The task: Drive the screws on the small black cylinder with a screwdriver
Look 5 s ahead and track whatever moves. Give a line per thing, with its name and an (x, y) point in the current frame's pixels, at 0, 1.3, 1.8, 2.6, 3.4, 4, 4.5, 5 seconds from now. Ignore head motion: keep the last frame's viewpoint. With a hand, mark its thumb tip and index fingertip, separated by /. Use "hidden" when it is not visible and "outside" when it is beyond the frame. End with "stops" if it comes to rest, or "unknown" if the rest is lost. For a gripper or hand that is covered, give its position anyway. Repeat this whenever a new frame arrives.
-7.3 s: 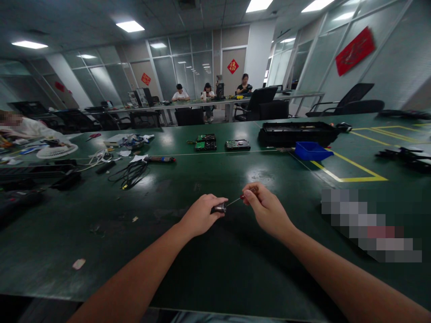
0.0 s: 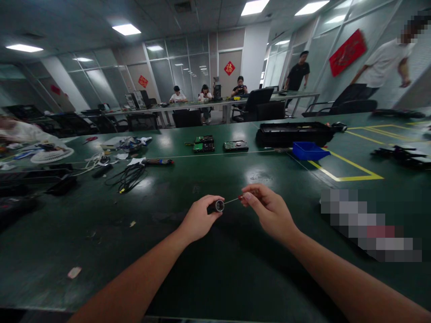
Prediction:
right hand: (246, 194)/(242, 192) (245, 199)/(240, 196) (245, 191)/(242, 192) (247, 190)/(244, 192) (245, 192)/(240, 190) (246, 189)/(241, 194) (246, 189)/(242, 193) (249, 183)/(247, 190)

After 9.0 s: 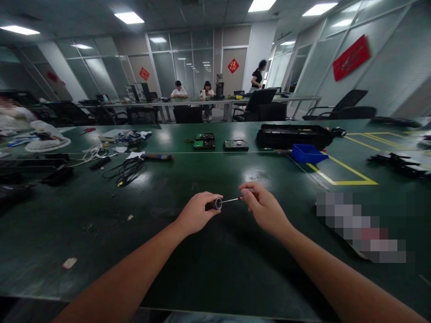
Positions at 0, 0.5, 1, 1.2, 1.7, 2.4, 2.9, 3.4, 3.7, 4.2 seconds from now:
small red-handled screwdriver: (240, 199) (240, 197) (241, 196) (242, 193) (243, 192) (240, 195) (242, 197) (245, 192) (245, 190) (250, 185)
small black cylinder: (215, 205) (215, 205) (216, 204) (216, 204) (216, 205) (215, 204) (215, 204) (214, 203) (214, 201) (222, 214)
small round metal insert: hidden hidden hidden hidden hidden hidden hidden (223, 203) (241, 218) (241, 218)
left hand: (219, 211)/(225, 198) (219, 211)/(225, 199) (220, 211)/(225, 198) (219, 211)/(225, 197) (219, 211)/(226, 197) (219, 210)/(224, 196) (219, 211)/(224, 197) (217, 208)/(224, 195) (216, 206)/(221, 191) (235, 218)/(230, 215)
right hand: (242, 190)/(239, 191) (244, 191)/(241, 189) (245, 189)/(243, 188) (247, 185)/(242, 188) (248, 183)/(244, 188) (243, 191)/(239, 193) (245, 188)/(241, 188) (250, 182)/(248, 188) (250, 181)/(246, 187) (260, 179)/(254, 180)

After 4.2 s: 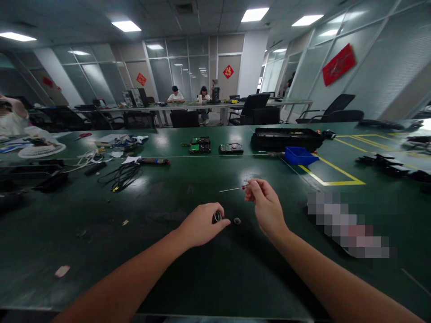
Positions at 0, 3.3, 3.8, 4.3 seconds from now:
small red-handled screwdriver: (243, 188) (240, 192) (240, 192) (234, 196)
right hand: (252, 182)/(247, 183) (245, 183)/(241, 189) (245, 183)/(241, 189) (237, 187)/(234, 190)

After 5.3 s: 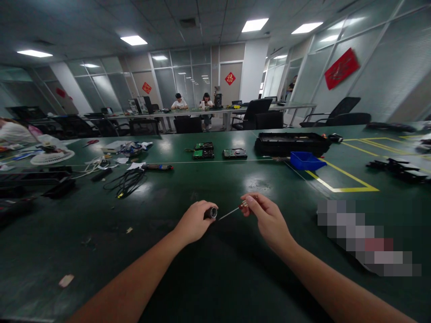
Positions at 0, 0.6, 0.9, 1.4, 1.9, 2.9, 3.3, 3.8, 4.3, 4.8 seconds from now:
small black cylinder: (211, 214) (211, 209) (212, 209) (212, 211) (213, 213) (213, 212) (214, 214) (212, 209) (204, 208) (208, 206)
left hand: (213, 219)/(219, 211) (216, 215)/(219, 206) (217, 215)/(219, 203) (218, 217)/(221, 206) (219, 219)/(223, 207) (218, 218)/(222, 205) (218, 220)/(223, 207) (217, 215)/(219, 205) (214, 207)/(211, 207) (213, 208)/(210, 208)
right hand: (246, 196)/(241, 200) (242, 199)/(237, 200) (243, 198)/(238, 199) (241, 197)/(239, 204) (244, 197)/(238, 200) (247, 196)/(244, 199) (245, 199)/(241, 202) (242, 200)/(240, 203) (240, 202)/(237, 205) (239, 204)/(237, 206)

